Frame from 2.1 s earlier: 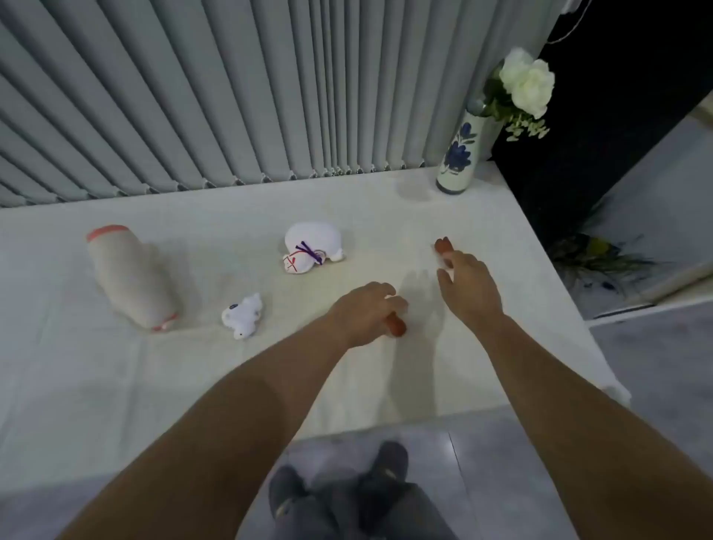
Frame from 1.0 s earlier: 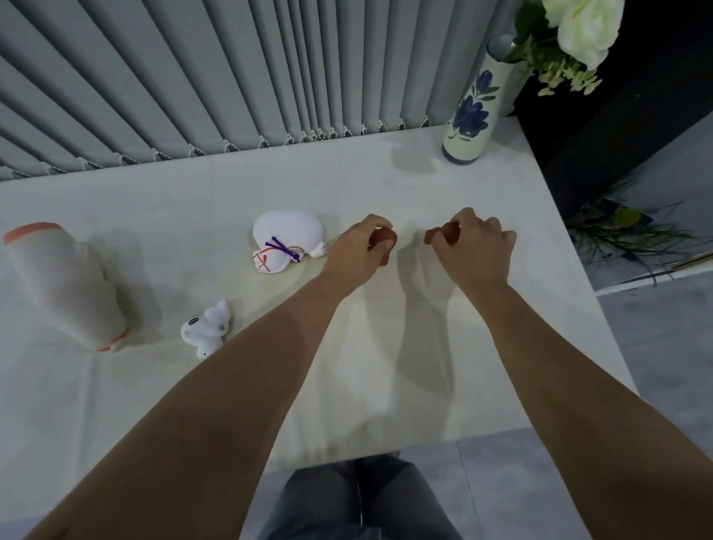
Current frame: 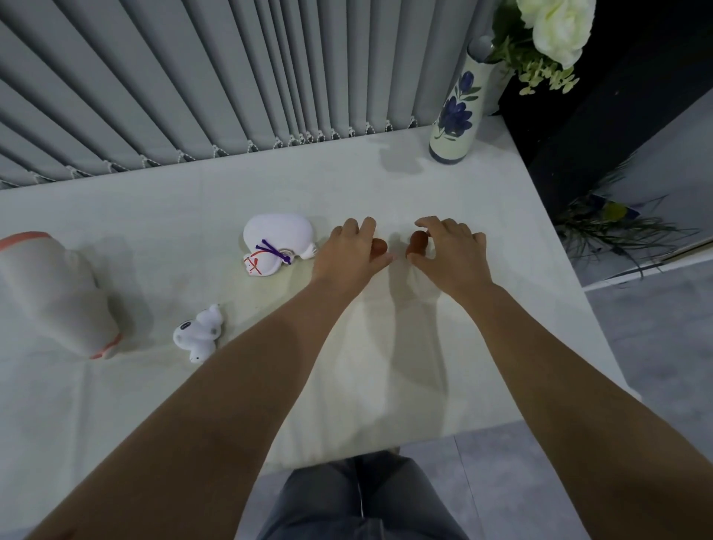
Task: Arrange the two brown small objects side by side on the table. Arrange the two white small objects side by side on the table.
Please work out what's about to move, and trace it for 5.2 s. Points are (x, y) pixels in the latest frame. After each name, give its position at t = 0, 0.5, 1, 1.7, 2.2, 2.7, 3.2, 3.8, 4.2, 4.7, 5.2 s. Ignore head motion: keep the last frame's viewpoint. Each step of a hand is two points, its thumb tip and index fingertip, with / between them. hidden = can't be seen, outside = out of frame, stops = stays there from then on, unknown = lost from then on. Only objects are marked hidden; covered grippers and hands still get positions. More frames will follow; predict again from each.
small brown figurine: (378, 247) (398, 225) (410, 217) (421, 215) stops
small brown figurine: (418, 243) (435, 224) (435, 218) (444, 218) stops
small white cat figurine: (198, 333) (198, 333) (198, 333) (198, 333) (198, 333) (198, 333) (198, 321) (224, 272) (247, 274) (249, 270) (284, 254)
white lucky cat figurine with purple cord: (277, 243) (277, 243) (277, 243) (277, 243) (277, 243) (277, 243) (263, 229) (280, 234) (303, 261) (308, 260) (341, 238)
left hand: (390, 252)/(367, 231) (400, 230)/(398, 210) (412, 225)/(412, 201) (422, 222)/(415, 201) (358, 242)/(353, 221) (212, 338)/(207, 324) (204, 346)/(190, 312) (217, 274)/(214, 259) (234, 279)/(239, 258) (236, 279)/(227, 261) (263, 258)/(263, 237)
right hand: (416, 247)/(421, 224) (438, 230)/(441, 209) (439, 222)/(441, 200) (444, 223)/(450, 199) (391, 222)/(398, 193) (286, 273)/(276, 243) (299, 251)/(264, 219) (284, 253)/(287, 224) (317, 278)/(307, 253) (326, 271)/(317, 243) (354, 251)/(350, 224)

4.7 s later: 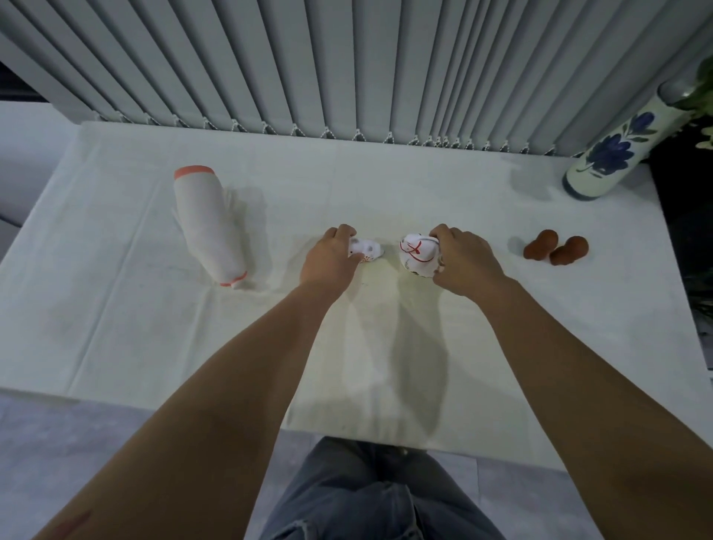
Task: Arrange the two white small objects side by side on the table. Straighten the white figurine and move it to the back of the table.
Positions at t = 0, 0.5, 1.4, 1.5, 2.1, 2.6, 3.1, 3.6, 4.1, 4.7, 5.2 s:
small white cat figurine: (365, 248) (400, 242) (432, 232) (434, 229) (437, 228) stops
white lucky cat figurine with purple cord: (420, 254) (457, 242) (483, 235) (486, 233) (485, 230) (498, 233) stops
tall white doll figurine with orange base: (209, 226) (209, 226) (209, 226) (209, 226) (209, 226) (209, 226) (209, 226) (214, 217) (238, 205) (269, 209) (284, 209)
left hand: (358, 252)/(351, 234) (387, 241)/(391, 222) (425, 227)/(425, 211) (427, 225)/(428, 209) (430, 231)/(427, 208) (322, 235)/(319, 221) (185, 253)/(208, 213) (211, 254)/(217, 207) (235, 239)/(218, 189) (269, 233)/(266, 192) (277, 243)/(262, 206)
right hand: (439, 269)/(437, 241) (470, 257)/(473, 232) (511, 247)/(503, 219) (512, 246)/(503, 216) (491, 244)/(499, 208) (381, 250)/(391, 221) (202, 277)/(243, 240) (218, 270)/(244, 236) (215, 208)/(244, 188) (242, 157)/(281, 176) (274, 253)/(299, 212)

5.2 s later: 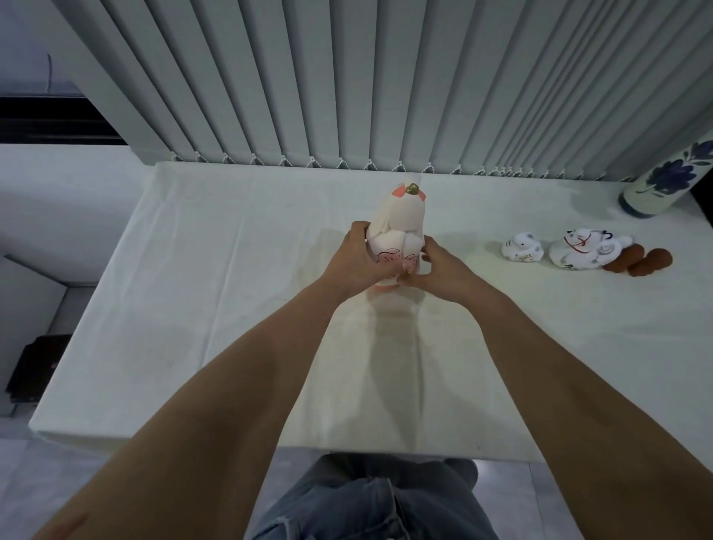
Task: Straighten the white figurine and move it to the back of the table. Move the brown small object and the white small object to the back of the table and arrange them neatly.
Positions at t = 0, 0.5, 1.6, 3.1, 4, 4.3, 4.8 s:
tall white doll figurine with orange base: (397, 235) (443, 218) (488, 202) (628, 147) (622, 135) stops
left hand: (409, 265)/(377, 233) (447, 245)/(428, 211) (489, 229)/(463, 200) (626, 173)/(604, 150) (623, 160)/(595, 143) (612, 168)/(592, 151) (645, 262)/(637, 235)
right hand: (395, 276)/(408, 237) (435, 263)/(452, 230) (480, 240)/(500, 212) (613, 185)/(631, 163) (611, 170)/(623, 167) (634, 183)/(643, 175) (662, 255)/(668, 228)

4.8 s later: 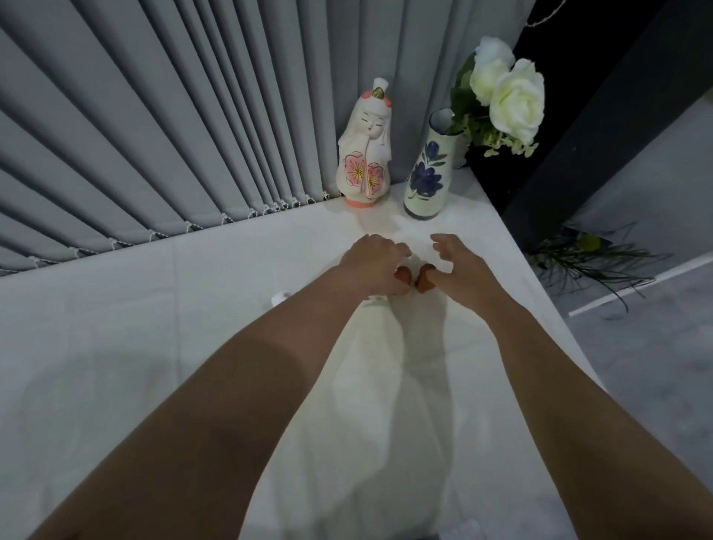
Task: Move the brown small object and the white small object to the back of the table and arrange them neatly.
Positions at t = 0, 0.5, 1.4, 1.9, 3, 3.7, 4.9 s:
small brown figurine: (403, 277) (406, 268) (419, 229) stops
small brown figurine: (426, 278) (431, 273) (441, 230) stops
small white cat figurine: (281, 299) (281, 299) (281, 299) (281, 299) (287, 316) (290, 276) (309, 209)
white lucky cat figurine with purple cord: (369, 286) (369, 286) (369, 286) (369, 286) (351, 281) (358, 264) (360, 226)
left hand: (410, 288)/(406, 253) (412, 278)/(405, 263) (420, 236)/(417, 224) (420, 240)/(410, 209) (293, 317)/(283, 286) (293, 271)/(291, 254) (310, 212)/(311, 198)
right hand: (428, 273)/(432, 238) (432, 279)/(429, 267) (440, 236)/(442, 226) (439, 236)/(448, 213) (368, 304)/(363, 268) (361, 285)/(366, 258) (371, 240)/(369, 207)

